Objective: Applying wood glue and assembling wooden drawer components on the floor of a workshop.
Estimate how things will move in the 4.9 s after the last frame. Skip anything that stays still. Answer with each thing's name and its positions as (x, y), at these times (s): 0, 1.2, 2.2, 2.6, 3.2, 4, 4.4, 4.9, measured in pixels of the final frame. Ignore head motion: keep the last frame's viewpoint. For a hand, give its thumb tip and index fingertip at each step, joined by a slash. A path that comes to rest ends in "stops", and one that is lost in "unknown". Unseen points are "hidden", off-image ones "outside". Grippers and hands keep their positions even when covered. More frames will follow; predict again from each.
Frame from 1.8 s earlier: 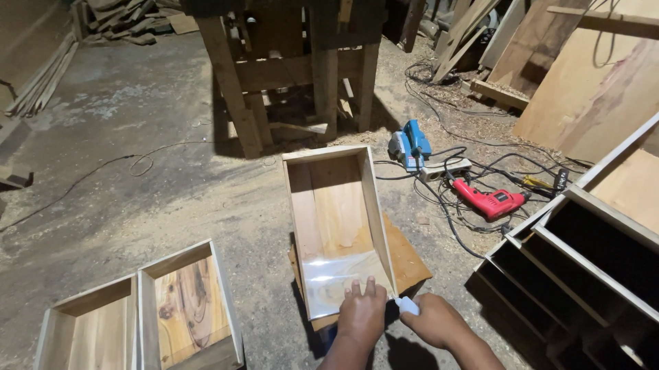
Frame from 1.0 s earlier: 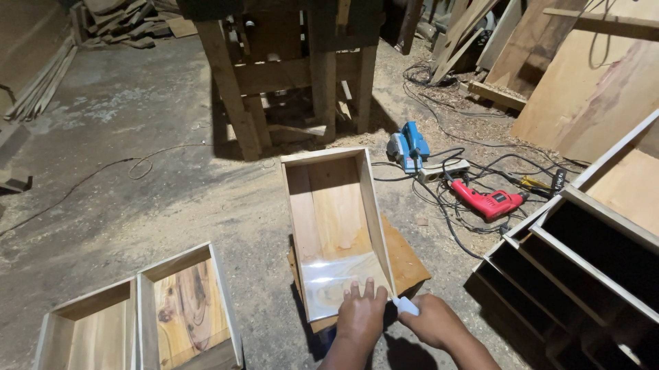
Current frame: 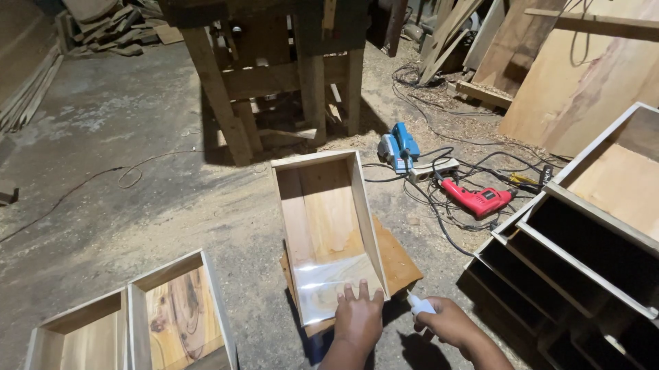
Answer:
small white glue bottle: (420, 306) (400, 292) (410, 291) (403, 271) (394, 267) (396, 286) stops
left hand: (374, 311)/(377, 289) (372, 306)/(373, 289) (370, 323)/(378, 296) (369, 324)/(380, 292) (365, 329)/(373, 297) (345, 337)/(362, 300) (316, 316)/(311, 306) (316, 308)/(314, 304)
right hand: (421, 318)/(416, 318) (385, 297)/(394, 287) (397, 299)/(400, 290) (388, 277)/(390, 276) (382, 272)/(388, 273) (376, 294)/(393, 285) stops

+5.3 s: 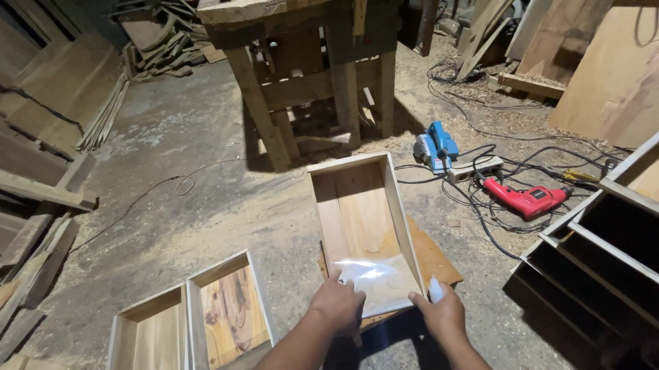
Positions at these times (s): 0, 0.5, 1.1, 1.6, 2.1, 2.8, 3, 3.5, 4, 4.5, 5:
small white glue bottle: (436, 291) (436, 293) (437, 293) (436, 292) (437, 292) (437, 292) (434, 292) (432, 291) (436, 292) (445, 293) (405, 325)
left hand: (354, 320)/(350, 307) (353, 321)/(346, 312) (357, 319)/(353, 307) (360, 344)/(351, 322) (353, 327)/(342, 321) (356, 324)/(346, 319) (357, 317)/(348, 317) (361, 316)/(356, 298) (356, 319)/(350, 314) (354, 323)/(348, 322) (350, 322)/(348, 325)
right hand: (414, 298)/(431, 291) (415, 300)/(430, 294) (416, 299)/(430, 296) (415, 300)/(432, 294) (416, 300)/(431, 295) (416, 299)/(432, 292) (413, 299)/(431, 289) (411, 298)/(428, 291) (413, 298)/(429, 294) (426, 300)/(435, 303) (402, 338)/(404, 318)

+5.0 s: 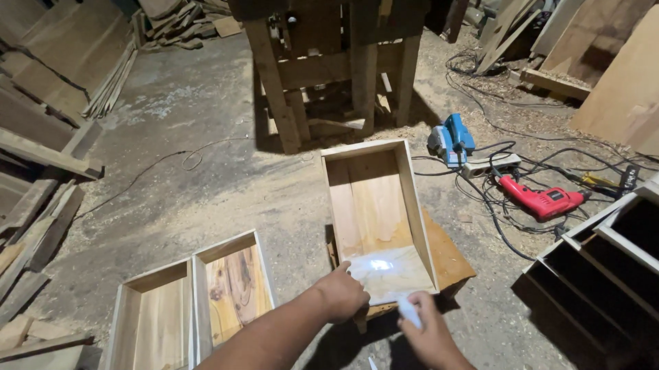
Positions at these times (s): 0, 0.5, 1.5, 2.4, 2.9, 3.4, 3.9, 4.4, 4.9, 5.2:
small white glue bottle: (409, 311) (373, 325) (367, 319) (367, 320) (390, 324) (386, 303) (386, 303) (388, 304) (389, 302) (426, 315)
left hand: (354, 305)/(351, 308) (350, 309)/(349, 312) (346, 307)/(346, 312) (350, 306)/(350, 310) (354, 306)/(348, 310) (352, 304)/(352, 305) (362, 297)/(354, 298) (363, 286)/(357, 289) (366, 296)/(365, 292) (373, 305)/(375, 289)
right hand: (405, 324)/(409, 305) (371, 335)/(369, 322) (367, 330)/(368, 327) (367, 332)/(368, 328) (389, 335)/(382, 318) (373, 307)/(390, 298) (374, 307)/(390, 299) (375, 309)/(393, 301) (376, 307)/(391, 301) (410, 308)/(425, 311)

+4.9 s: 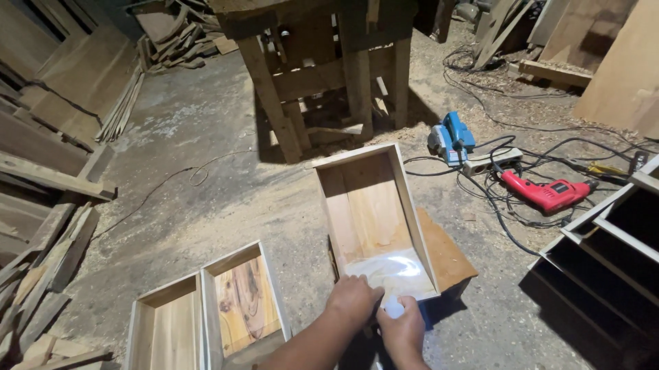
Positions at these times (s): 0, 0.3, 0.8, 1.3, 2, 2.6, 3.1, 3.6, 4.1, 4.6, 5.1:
small white glue bottle: (393, 306) (432, 318) (480, 346) (475, 344) (471, 342) hidden hidden hidden hidden hidden hidden
left hand: (369, 301)/(369, 297) (378, 310)/(380, 293) (394, 338)/(399, 295) (396, 349)/(400, 293) (403, 340)/(402, 291) (397, 333)/(385, 294) (391, 309)/(383, 288) (388, 296)/(379, 268) (390, 290)/(377, 264) (390, 291)/(358, 280) (379, 288)/(358, 269)
right hand: (381, 312)/(396, 305) (415, 311)/(431, 314) (472, 343)/(475, 342) (460, 345)/(481, 338) (412, 296)/(415, 292) (393, 292)/(394, 284) (401, 299)/(397, 281) (398, 297)/(396, 286) (398, 288)/(393, 263) (396, 285)/(401, 261) (414, 288)/(416, 290)

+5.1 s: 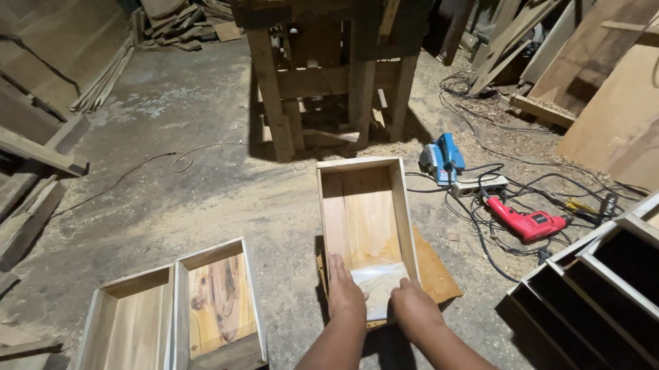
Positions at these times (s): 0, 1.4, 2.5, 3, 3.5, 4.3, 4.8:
left hand: (365, 298)/(345, 278) (364, 313)/(358, 305) (375, 309)/(363, 279) (379, 309)/(365, 276) (377, 306)/(343, 296) (362, 313)/(349, 296) (366, 310)/(358, 300)
right hand: (401, 301)/(402, 303) (386, 295)/(385, 282) (389, 301)/(388, 291) (385, 298)/(379, 274) (387, 297)/(383, 269) (387, 287)/(382, 271) (386, 289)/(380, 270)

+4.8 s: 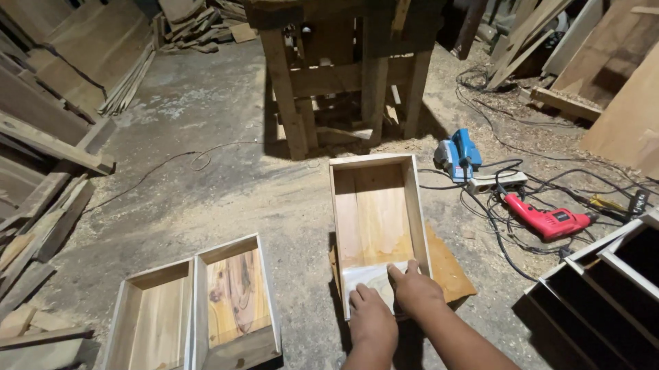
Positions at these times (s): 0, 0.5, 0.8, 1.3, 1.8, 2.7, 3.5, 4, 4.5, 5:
left hand: (377, 305)/(369, 296) (386, 284)/(361, 275) (386, 287)/(360, 276) (384, 296)/(374, 280) (389, 292)/(377, 266) (384, 294)/(360, 272) (392, 290)/(363, 267) (387, 290)/(367, 268) (383, 310)/(379, 299) (385, 304)/(374, 290)
right hand: (397, 286)/(391, 267) (391, 287)/(391, 266) (393, 285)/(392, 269) (393, 297)/(390, 293) (391, 293)/(387, 272) (393, 284)/(396, 271) (406, 306)/(408, 309) (392, 294)/(397, 282) (393, 283)/(392, 273) (393, 284)/(391, 269)

